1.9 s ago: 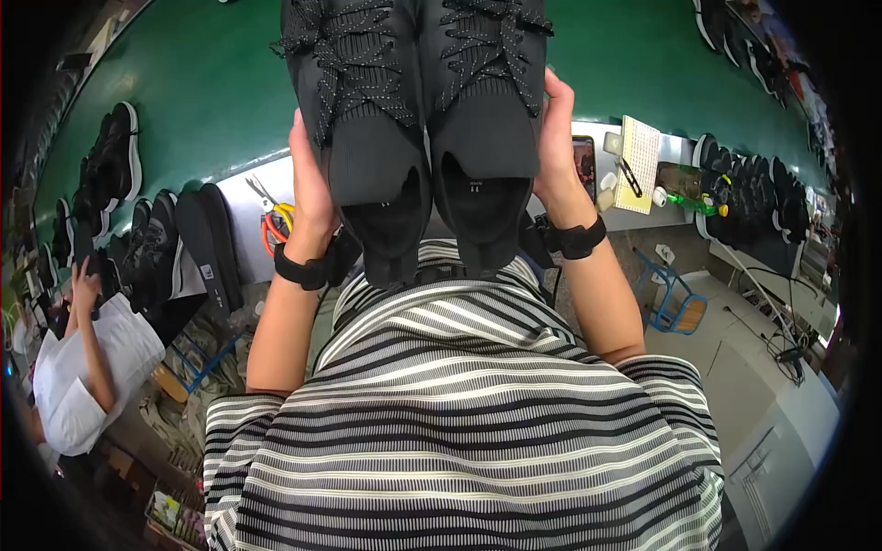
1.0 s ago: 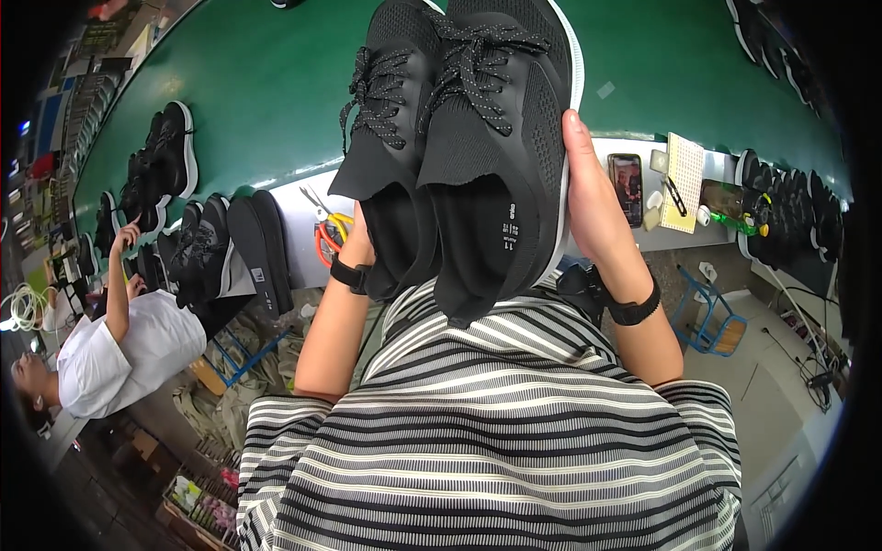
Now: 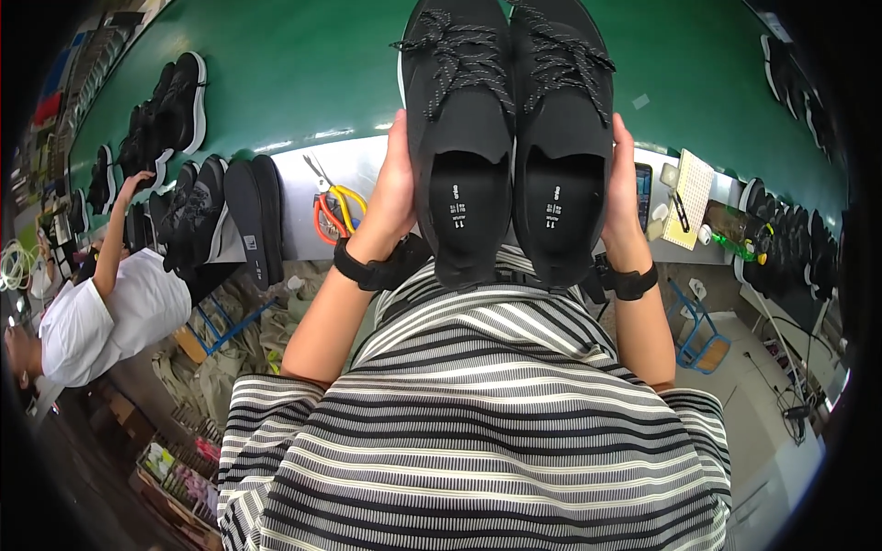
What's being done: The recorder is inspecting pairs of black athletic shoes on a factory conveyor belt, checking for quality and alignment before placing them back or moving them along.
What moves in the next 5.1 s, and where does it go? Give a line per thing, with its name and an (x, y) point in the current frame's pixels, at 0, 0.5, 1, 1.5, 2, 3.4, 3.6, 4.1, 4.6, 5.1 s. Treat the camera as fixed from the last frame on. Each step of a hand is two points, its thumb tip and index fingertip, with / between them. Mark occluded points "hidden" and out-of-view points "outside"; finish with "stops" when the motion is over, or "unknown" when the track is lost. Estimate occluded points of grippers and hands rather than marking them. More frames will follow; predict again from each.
black sneaker, left foot: (460, 131) (471, 130) (494, 141) (493, 134) outside outside outside stops
black sneaker, right foot: (562, 131) (559, 141) (557, 145) (554, 142) (632, 71) outside outside stops
left hand: (400, 110)/(451, 110) (421, 126)/(452, 122) (474, 170)/(469, 138) (453, 173)/(452, 158) (447, 208)/(449, 162) (392, 121)/(388, 104) (389, 125)/(389, 107) (375, 126)/(379, 105) (376, 135)/(384, 111) (374, 143)/(385, 120)
right hand: (618, 118)/(563, 109) (609, 141)/(592, 125) (555, 193)/(541, 152) (537, 172)/(535, 164) (676, 49)/(673, 41) outside outside outside outside outside

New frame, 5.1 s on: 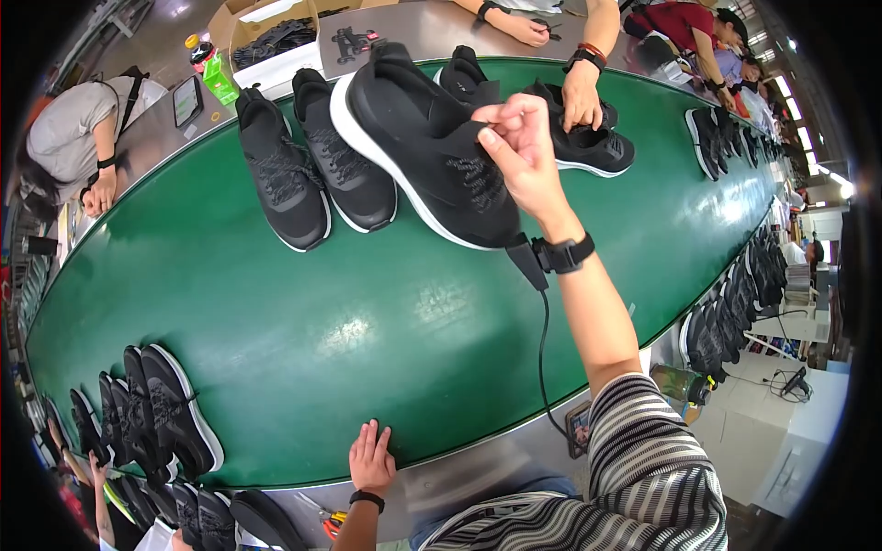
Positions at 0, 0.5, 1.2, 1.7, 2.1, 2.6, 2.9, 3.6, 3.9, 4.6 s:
black sneaker, right foot: (427, 149) (388, 204) (450, 206) (434, 112) stops
black sneaker, right foot: (283, 172) (283, 172) (283, 172) (283, 172) (283, 172) (290, 164) (259, 177) (247, 190) (227, 213) (205, 312)
black sneaker, left foot: (345, 158) (345, 158) (345, 158) (345, 158) (345, 158) (359, 148) (334, 153) (315, 170) (289, 199) (251, 330)
right hand: (482, 138)/(501, 113) (535, 186)/(568, 153) (493, 171)/(510, 169) (401, 162)/(417, 143) (302, 151)/(300, 106) (308, 152)/(305, 120) (313, 169)/(304, 140) (331, 164)/(321, 137) (327, 137)/(320, 97) (467, 496)/(454, 479)

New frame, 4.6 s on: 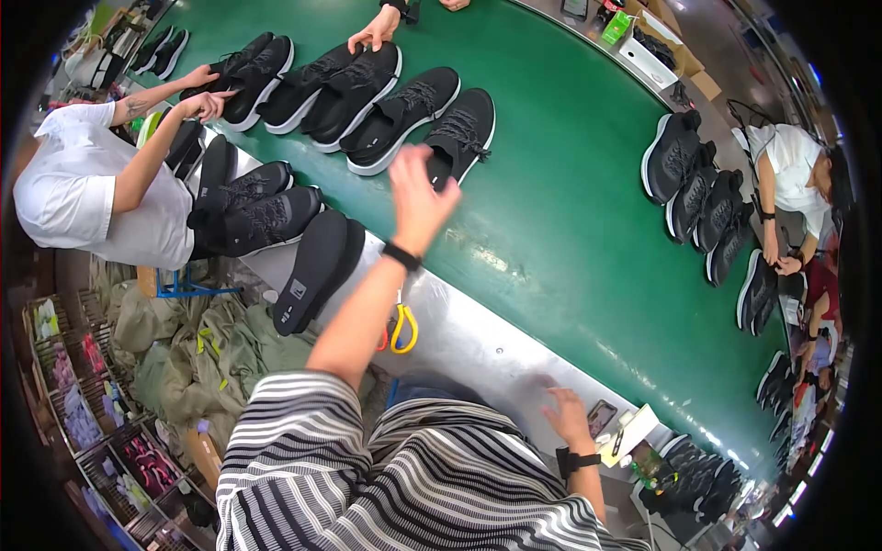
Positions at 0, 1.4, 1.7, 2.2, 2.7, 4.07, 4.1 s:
black sneaker, left foot: (402, 118) (501, 330) (505, 327) (541, 337) (552, 341) (505, 305) (506, 303)
black sneaker, right foot: (460, 136) (548, 353) (546, 346) (607, 362) (616, 365) (536, 342) (533, 339)
left hand: (450, 183)/(429, 157) (479, 375)/(481, 329) (474, 379)/(485, 329) (499, 408)/(531, 344) (515, 431)/(543, 362) (499, 368)/(493, 331) (494, 370)/(490, 331)
right hand: (541, 412)/(548, 391) (528, 403)/(568, 374) (526, 407)/(569, 374) (570, 433)/(631, 402) (580, 444)/(637, 409) (506, 406)/(548, 379) (501, 405)/(543, 379)

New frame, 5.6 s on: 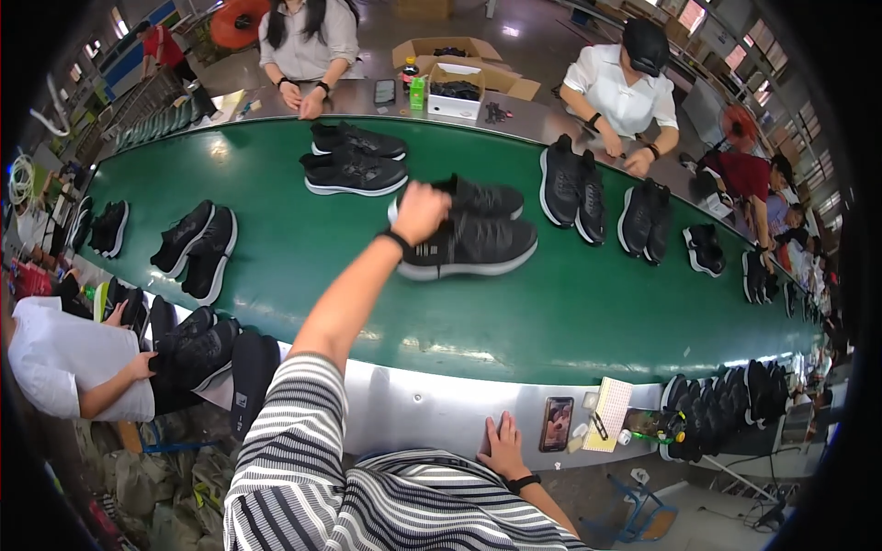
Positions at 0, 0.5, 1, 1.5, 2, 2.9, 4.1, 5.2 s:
black sneaker, left foot: (471, 201) (500, 175) stops
black sneaker, right foot: (469, 245) (516, 225) stops
left hand: (443, 210)/(443, 209) (439, 378)/(440, 377) (446, 436)/(451, 429) (465, 438)/(472, 432) (466, 434)/(472, 427) (534, 364)/(540, 345) (554, 350)/(561, 330) (500, 445)/(499, 413)
right hand: (478, 457)/(490, 418) (475, 457)/(487, 419) (428, 443)/(436, 401) (418, 468)/(405, 419) (421, 476)/(400, 419) (471, 436)/(517, 403) (416, 449)/(415, 424) (454, 362)/(452, 351)

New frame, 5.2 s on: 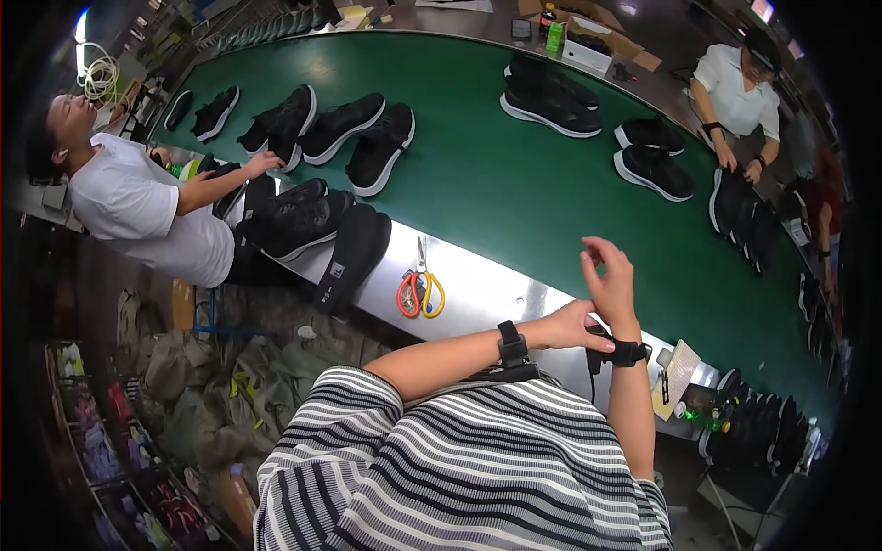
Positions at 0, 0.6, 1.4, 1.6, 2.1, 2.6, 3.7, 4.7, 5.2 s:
black sneaker, left foot: (342, 127) (342, 127) (385, 101) (424, 83) (479, 57) stops
black sneaker, right foot: (380, 147) (380, 147) (404, 130) (428, 114) (485, 83) stops
left hand: (611, 348)/(612, 320) (459, 188)/(447, 177) (369, 138)/(369, 131) (397, 109)/(402, 104) (459, 59)/(461, 56) (493, 317)/(503, 302) (477, 338)/(508, 309) unknown
right hand: (590, 253)/(590, 242) (558, 302)/(573, 280) (538, 364)/(575, 322) stops

